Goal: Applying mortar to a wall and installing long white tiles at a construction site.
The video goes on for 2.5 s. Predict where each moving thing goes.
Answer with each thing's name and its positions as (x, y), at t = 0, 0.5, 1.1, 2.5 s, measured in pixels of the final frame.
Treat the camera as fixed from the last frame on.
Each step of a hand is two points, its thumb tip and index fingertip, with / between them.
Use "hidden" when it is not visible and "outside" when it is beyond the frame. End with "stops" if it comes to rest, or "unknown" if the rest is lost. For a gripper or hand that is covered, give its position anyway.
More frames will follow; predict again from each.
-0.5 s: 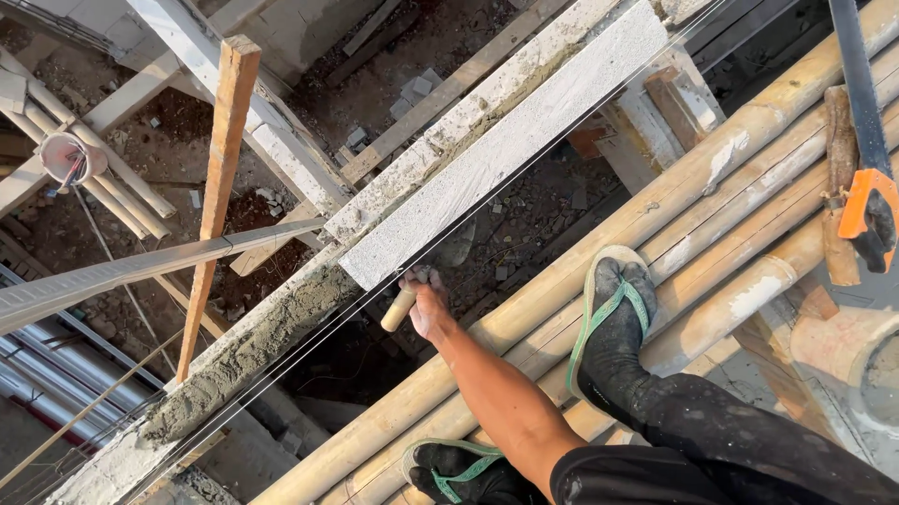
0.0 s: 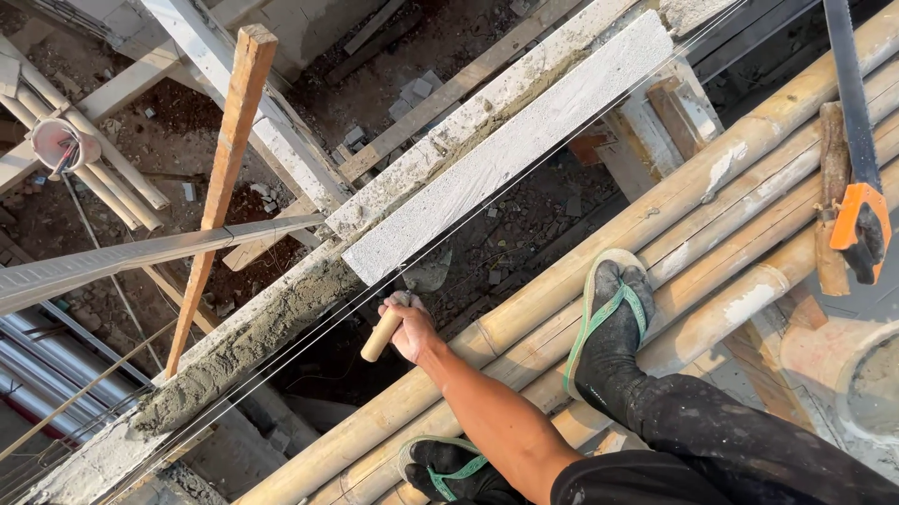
mortar trowel with wooden handle: (405, 299) (413, 321) (293, 420) (183, 494)
right hand: (390, 302)/(397, 294) (400, 335)/(404, 324) (325, 435)/(341, 425) (197, 469)/(198, 463)

